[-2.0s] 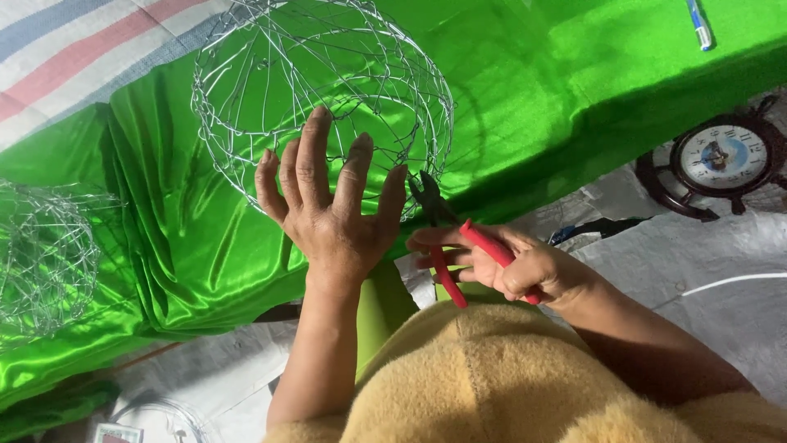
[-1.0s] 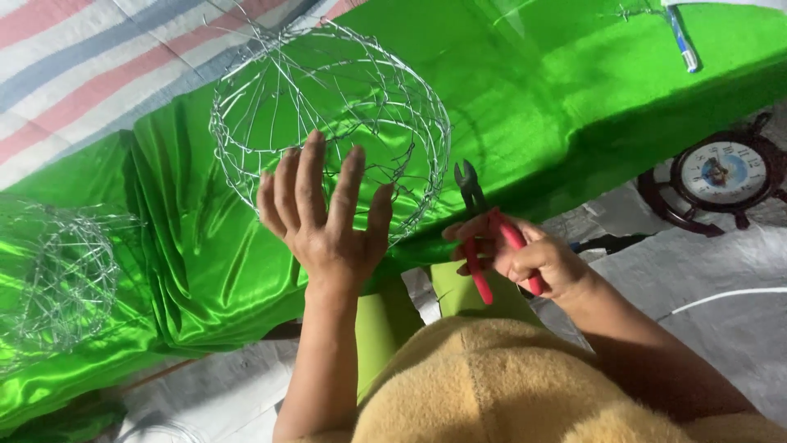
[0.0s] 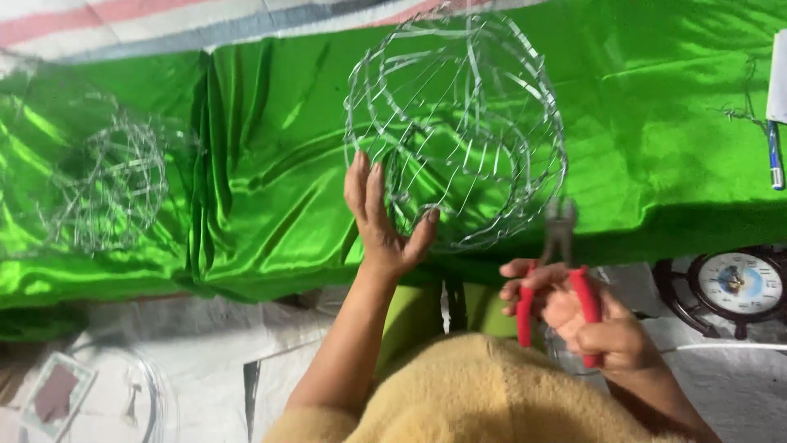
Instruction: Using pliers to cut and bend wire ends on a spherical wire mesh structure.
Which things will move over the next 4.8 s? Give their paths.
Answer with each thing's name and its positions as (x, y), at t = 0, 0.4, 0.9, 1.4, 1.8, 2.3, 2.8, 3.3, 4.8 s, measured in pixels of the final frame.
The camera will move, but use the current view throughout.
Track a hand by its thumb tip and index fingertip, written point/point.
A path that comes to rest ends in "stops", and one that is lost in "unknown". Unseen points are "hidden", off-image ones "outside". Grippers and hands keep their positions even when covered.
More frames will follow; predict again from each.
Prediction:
red-handled cutting pliers: (558, 277) (508, 326) (523, 308) (563, 268) (555, 226) (612, 114) (560, 180) (570, 247) (532, 256)
spherical wire mesh frame: (455, 128) (437, 129) (459, 130) (468, 115) (477, 115) (466, 57) (456, 95) (486, 93) (464, 103)
left hand: (429, 212)/(377, 172) (419, 204)/(354, 162) (431, 197)/(392, 155) (404, 162)/(357, 90) (320, 187)/(304, 162) (287, 201)/(268, 173) (345, 172)/(313, 126) (471, 184)/(444, 109) (447, 178)/(420, 124)
right hand: (576, 352)/(529, 291) (524, 391)/(474, 325) (522, 380)/(496, 334) (552, 339)/(535, 288) (529, 273)/(526, 207) (561, 196)/(568, 120) (518, 246)/(522, 191) (554, 301)/(539, 261) (550, 311)/(518, 285)

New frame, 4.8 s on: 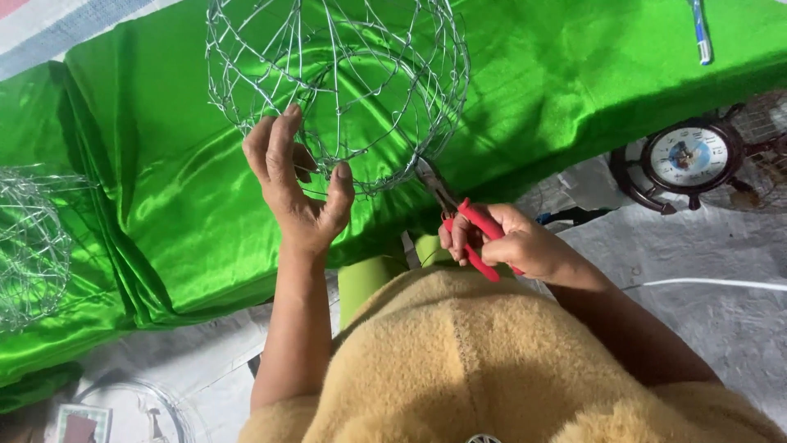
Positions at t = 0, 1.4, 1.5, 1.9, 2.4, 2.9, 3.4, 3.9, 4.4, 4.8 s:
red-handled cutting pliers: (460, 214) (478, 216) (481, 218) (484, 218) (480, 206) (446, 202) (451, 193) (479, 188) (469, 188) (460, 190)
spherical wire mesh frame: (337, 74) (338, 70) (332, 71) (335, 68) (343, 69) (348, 75) (348, 75) (355, 78) (351, 73) (356, 68)
left hand: (346, 162)/(295, 112) (344, 153)/(281, 109) (330, 150)/(252, 114) (275, 127)/(206, 60) (259, 128)/(216, 71) (321, 122)/(299, 74) (319, 142)/(306, 84) (321, 157)/(312, 102) (317, 161)/(307, 106) (319, 151)/(311, 97)
right hand: (486, 265)/(452, 246) (532, 261)/(459, 234) (535, 265)/(465, 237) (518, 266)/(468, 244) (508, 261)/(457, 226) (483, 264)/(422, 221) (492, 249)/(425, 205) (521, 232)/(461, 215) (508, 230)/(477, 233) (512, 243)/(456, 225)

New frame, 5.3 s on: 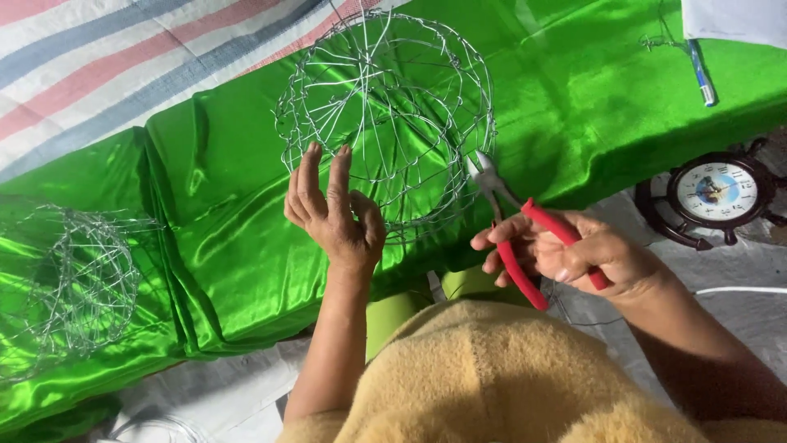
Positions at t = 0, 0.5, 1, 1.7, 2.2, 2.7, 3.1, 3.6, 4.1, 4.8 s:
red-handled cutting pliers: (519, 221) (505, 230) (505, 234) (516, 238) (449, 200) (445, 188) (441, 205) (453, 195) (449, 215) (467, 229)
right hand: (569, 287)/(493, 239) (538, 286)/(484, 249) (527, 283)/(496, 257) (559, 303)/(491, 261) (506, 243)/(419, 202) (495, 220)/(444, 192) (494, 249)/(414, 212) (497, 245)/(448, 205) (498, 265)/(436, 231) (511, 278)/(454, 250)

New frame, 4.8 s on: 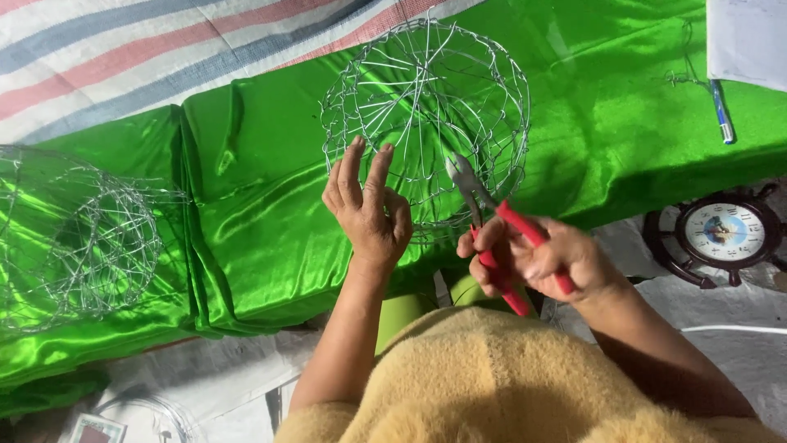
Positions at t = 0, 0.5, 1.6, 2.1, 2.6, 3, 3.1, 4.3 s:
red-handled cutting pliers: (496, 225) (496, 234) (474, 225) (521, 213) (543, 219) (536, 214) stops
spherical wire mesh frame: (425, 128) (424, 128) (419, 118) (423, 115) (445, 162) (447, 153) (443, 160) (446, 160)
left hand: (383, 192)/(390, 148) (384, 191)/(391, 148) (376, 173)/(361, 153) (360, 172)/(364, 160) (356, 185)/(362, 179) (415, 169)/(397, 149) (436, 165)/(416, 151) (429, 163)/(439, 132)
right hand: (535, 276)/(481, 244) (510, 291)/(473, 246) (496, 282)/(451, 239) (548, 278)/(497, 238) (556, 279)/(515, 239) (548, 274)/(513, 228) (547, 278)/(515, 231) (535, 280)/(511, 239)

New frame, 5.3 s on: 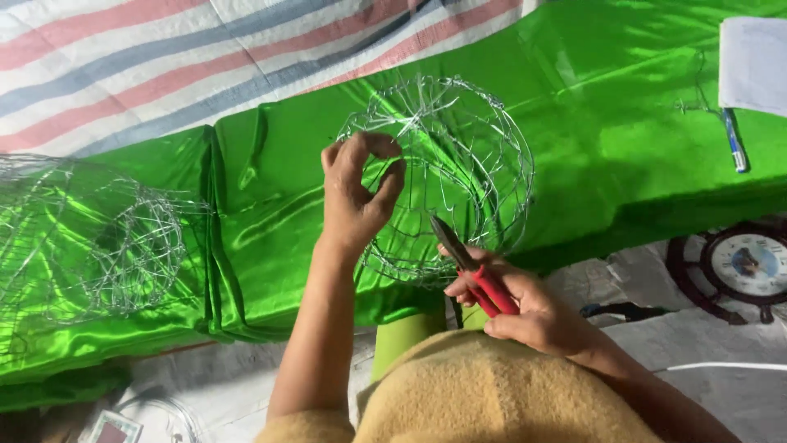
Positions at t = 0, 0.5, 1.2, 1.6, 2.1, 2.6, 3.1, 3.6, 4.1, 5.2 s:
red-handled cutting pliers: (472, 272) (568, 202) (544, 198) (547, 218) (516, 239) (509, 237) (512, 242) (525, 260) (505, 257) (493, 257)
spherical wire mesh frame: (433, 180) (427, 183) (423, 177) (431, 177) (418, 175) (411, 176) stops
left hand: (402, 163)/(395, 155) (442, 173)/(406, 170) (425, 165)/(405, 170) (435, 152)/(412, 147) (436, 175)/(401, 158) (426, 174)/(406, 161) (437, 169)/(417, 151) (428, 163)/(424, 166) (453, 176)/(452, 172) (457, 181)/(458, 176)
right hand: (484, 333)/(454, 292) (527, 248)/(535, 205) (517, 238)/(521, 205) (510, 266)/(520, 234) (499, 289)/(489, 248) (487, 286)/(478, 241) (496, 293)/(485, 248) (558, 317)/(489, 267) (539, 310)/(473, 256) (515, 299)/(459, 257)

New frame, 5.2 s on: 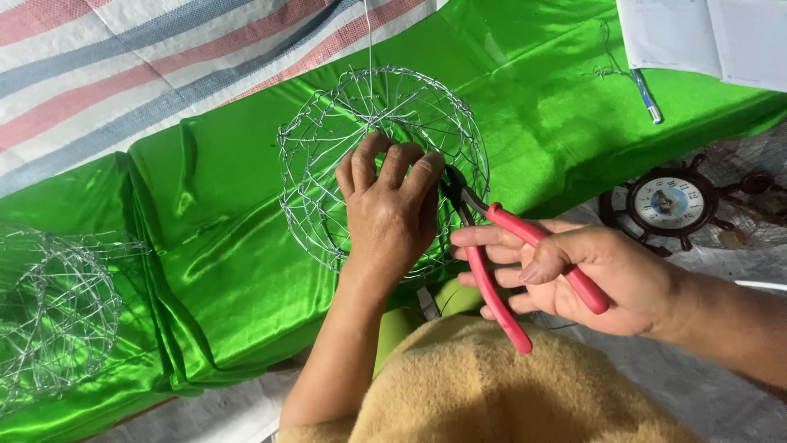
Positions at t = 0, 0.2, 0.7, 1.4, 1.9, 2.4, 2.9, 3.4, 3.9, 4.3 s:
left hand: (436, 167)/(436, 161) (429, 169)/(438, 162) (428, 170)/(437, 160) (428, 168)/(435, 162) (427, 172)/(437, 171) (430, 175)/(438, 170) (428, 180)/(438, 171) (429, 180)/(437, 172) (434, 178)/(436, 175) (432, 183)/(435, 179)
right hand: (527, 273)/(457, 244) (532, 273)/(457, 244) (532, 244)/(445, 232) (553, 269)/(462, 235) (543, 266)/(477, 261) (540, 268)/(460, 245) (538, 272)/(489, 260) (532, 279)/(496, 271) (551, 293)/(467, 253) (552, 285)/(464, 258)

